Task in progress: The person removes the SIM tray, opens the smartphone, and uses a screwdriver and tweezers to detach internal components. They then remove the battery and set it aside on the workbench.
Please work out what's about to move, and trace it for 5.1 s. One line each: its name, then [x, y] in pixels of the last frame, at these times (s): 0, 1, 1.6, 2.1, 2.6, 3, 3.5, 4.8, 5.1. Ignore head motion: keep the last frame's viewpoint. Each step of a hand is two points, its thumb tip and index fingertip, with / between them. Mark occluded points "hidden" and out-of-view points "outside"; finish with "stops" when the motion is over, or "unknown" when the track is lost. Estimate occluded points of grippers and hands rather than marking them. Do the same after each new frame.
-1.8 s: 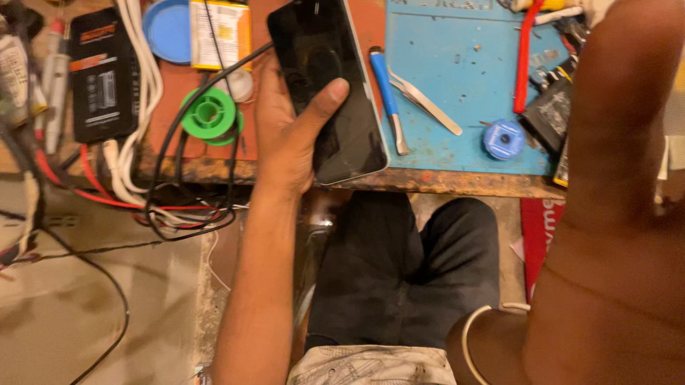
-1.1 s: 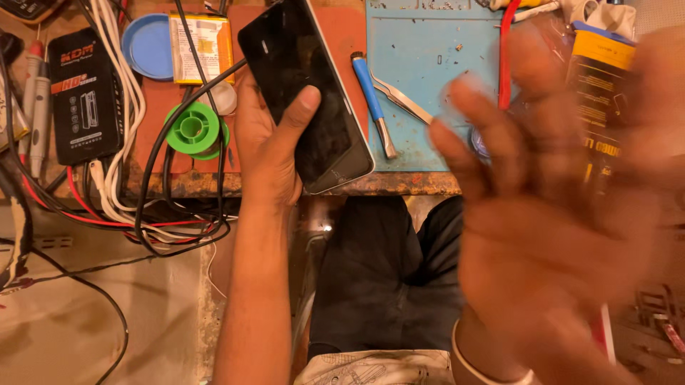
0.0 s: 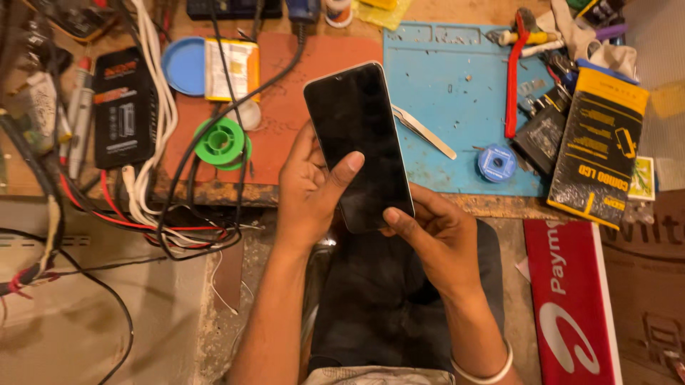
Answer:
black smartphone: [359, 147] [363, 123] [338, 108] [344, 100] [328, 103] [326, 102] [319, 99] [298, 94] [297, 92]
SIM tray: hidden hidden hidden [393, 150] [372, 162] [370, 161] [363, 160] [341, 71] [334, 72]
left hand: [358, 157]/[342, 112] [373, 152]/[298, 87] [373, 136]/[302, 62] [388, 125]/[296, 56] [374, 116]/[275, 54] [370, 111]/[274, 51] [357, 110]/[274, 56] [325, 98]/[276, 44] [323, 97]/[278, 46]
right hand: [392, 216]/[391, 186] [384, 189]/[417, 183] [391, 184]/[383, 170] [393, 167]/[393, 150] [383, 153]/[374, 139] [386, 147]/[380, 144] [387, 144]/[380, 141] [364, 49]/[370, 41] [349, 81]/[360, 74]

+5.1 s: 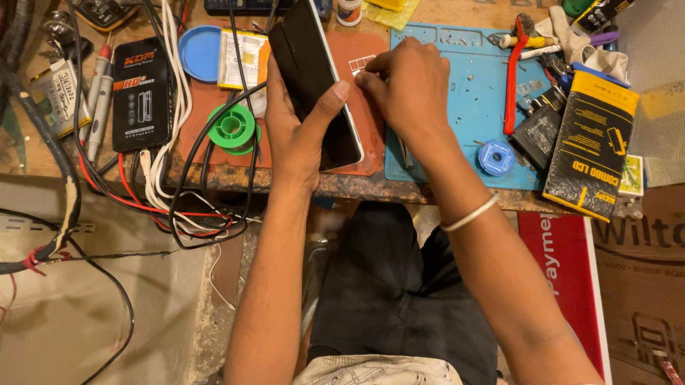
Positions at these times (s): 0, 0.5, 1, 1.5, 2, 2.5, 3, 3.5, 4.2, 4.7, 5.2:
black smartphone: [316, 83] [314, 84] [312, 84] [313, 84] [313, 81] [318, 84] [324, 84] [328, 91] [368, 107] [360, 112] [326, 81]
left hand: [343, 88]/[299, 38] [339, 88]/[295, 38] [338, 89]/[292, 38] [338, 88]/[295, 40] [338, 87]/[295, 40] [353, 94]/[278, 42] [364, 104]/[280, 51] [351, 99]/[288, 37] [384, 145]/[341, 39] [347, 154]/[375, 62] [353, 69]/[311, 45]
right hand: [362, 76]/[374, 70] [367, 63]/[378, 61] [366, 58]/[363, 56] [368, 65]/[361, 61] [361, 60]/[358, 46] [375, 148]/[370, 133] [377, 145]/[378, 133] [373, 103]/[381, 75] [429, 49]/[410, 39] [442, 89]/[428, 65] [385, 137]/[396, 115]

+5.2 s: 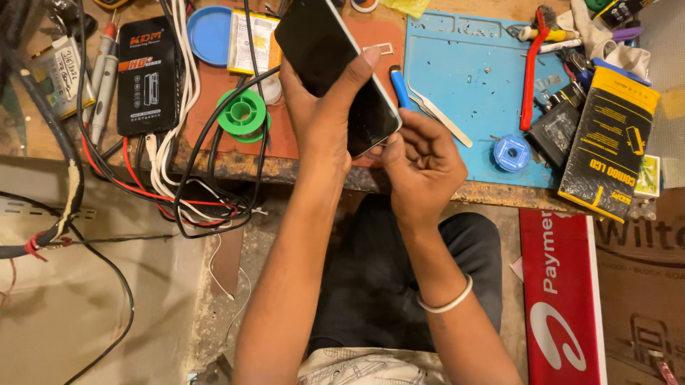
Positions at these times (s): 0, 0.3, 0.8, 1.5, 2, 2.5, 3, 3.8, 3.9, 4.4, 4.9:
black smartphone: [337, 73] [341, 67] [367, 81] [393, 112] [361, 78] [357, 66] [363, 67] [315, 68] [311, 67] [295, 76] [293, 77]
white phone back cover: hidden hidden hidden hidden hidden hidden hidden [366, 70] [367, 67] [387, 60] [436, 34]
left hand: [367, 61]/[323, 34] [382, 73]/[323, 15] [390, 106]/[350, 18] [387, 160]/[405, 48] [386, 100]/[364, 14] [376, 80]/[359, 26] [384, 85]/[361, 23] [288, 56]/[331, 38] [279, 59]/[327, 37] [251, 64]/[316, 25] [246, 54]/[318, 22]
right hand: [396, 133]/[407, 110] [391, 135]/[395, 125] [406, 67]/[428, 23] [457, 60]/[441, 56] [427, 85]/[422, 62] [381, 142]/[377, 115] [380, 145]/[381, 111] [395, 128]/[403, 96] [394, 128]/[403, 96] [410, 120]/[422, 91] [474, 85]/[479, 65]

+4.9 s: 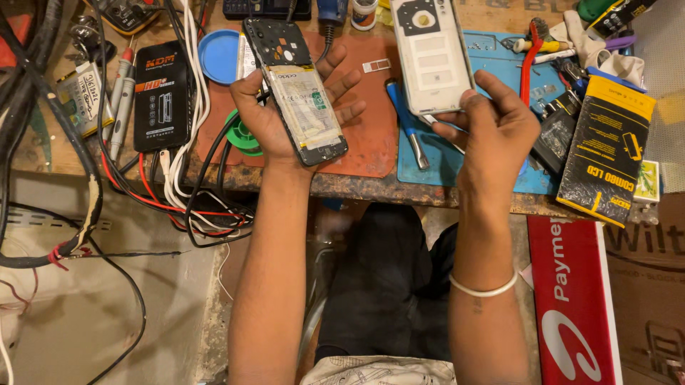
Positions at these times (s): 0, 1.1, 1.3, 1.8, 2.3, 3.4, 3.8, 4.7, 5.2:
black smartphone: [295, 91] [298, 110] [305, 132] [307, 154] [305, 152] [293, 167] [293, 168] [303, 160] [379, 153]
white phone back cover: [430, 47] [373, 87] [373, 87] [373, 87] [373, 87] [373, 87] [373, 87] [367, 78] [375, 77]
blue-handled brush tool: [406, 122] [415, 142] [446, 154] [505, 92] [455, 89] stops
metal tweezers: [444, 133] [444, 133] [444, 133] [444, 133] [439, 120] hidden hidden [444, 113] [444, 113]
left hand: [250, 71]/[318, 40] [265, 88]/[319, 77] [287, 111]/[320, 100] [303, 137]/[321, 119] [292, 136]/[317, 117] [271, 167]/[302, 121] [272, 167]/[284, 110] [309, 144]/[297, 117] [345, 139]/[340, 117]
right hand: [469, 94]/[475, 75] [413, 157]/[428, 132] [461, 167]/[474, 146] [524, 94]/[532, 84] [428, 103]/[438, 97] [370, 70]/[370, 55] [357, 92]/[360, 85] [371, 127]/[369, 74] [420, 204]/[423, 161]

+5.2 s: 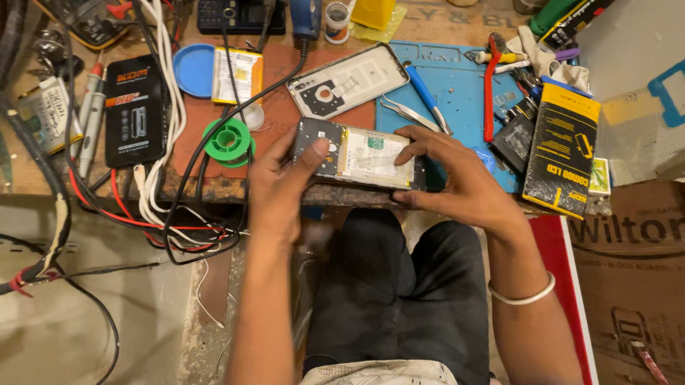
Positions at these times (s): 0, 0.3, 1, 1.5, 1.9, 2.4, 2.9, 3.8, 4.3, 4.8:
black smartphone: [358, 156] [367, 157] [371, 156] [373, 159] [370, 160] [373, 159] [373, 159] [359, 153] [356, 152] [355, 148]
yellow and black LCD box: [562, 149] [562, 149] [578, 144] [473, 72] [450, 71] stops
dark green screwdriver: hidden hidden hidden [603, 126] [603, 126] [595, 119] [617, 94] [371, 83] [338, 67] [337, 65]
left hand: [324, 144]/[318, 124] [363, 193]/[305, 132] [360, 191]/[309, 128] [362, 190]/[313, 130] [366, 195]/[323, 126] [370, 193]/[318, 118] [368, 194]/[320, 122] [368, 187]/[305, 117] [368, 184]/[309, 116] [371, 180]/[308, 117]
right hand: [398, 203]/[399, 162] [403, 198]/[406, 162] [574, 201]/[588, 180] [511, 109]/[506, 84] [577, 136]/[592, 120] [597, 148]/[618, 141] [653, 100]/[659, 85] [387, 132]/[447, 91] [357, 121]/[393, 71] [352, 121]/[381, 71]

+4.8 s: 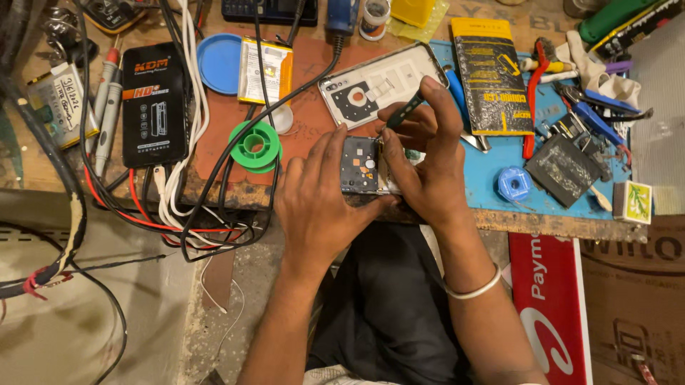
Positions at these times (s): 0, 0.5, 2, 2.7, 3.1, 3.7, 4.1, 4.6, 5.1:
black smartphone: [386, 167] [381, 163] [389, 167] [394, 167] [391, 167] [390, 168] [389, 171] [395, 172] [410, 171]
dark green screwdriver: [405, 111] [373, 94] [401, 99] [445, 93] [441, 95] [413, 96] [408, 110] [438, 102] [533, 159]
left hand: [398, 202]/[338, 129] [390, 199]/[336, 128] [377, 146]/[374, 128] [386, 165]/[368, 122] [384, 160]/[372, 126] [378, 155]/[371, 127] [377, 149]/[376, 128] [390, 155]/[369, 128] [394, 189]/[373, 132]
right hand: [385, 137]/[430, 92] [379, 124]/[414, 77] [382, 132]/[425, 84] [401, 128]/[463, 80] [398, 129]/[459, 82] [386, 127]/[424, 83] [382, 133]/[419, 88] [402, 128]/[462, 83] [490, 175]/[581, 167]

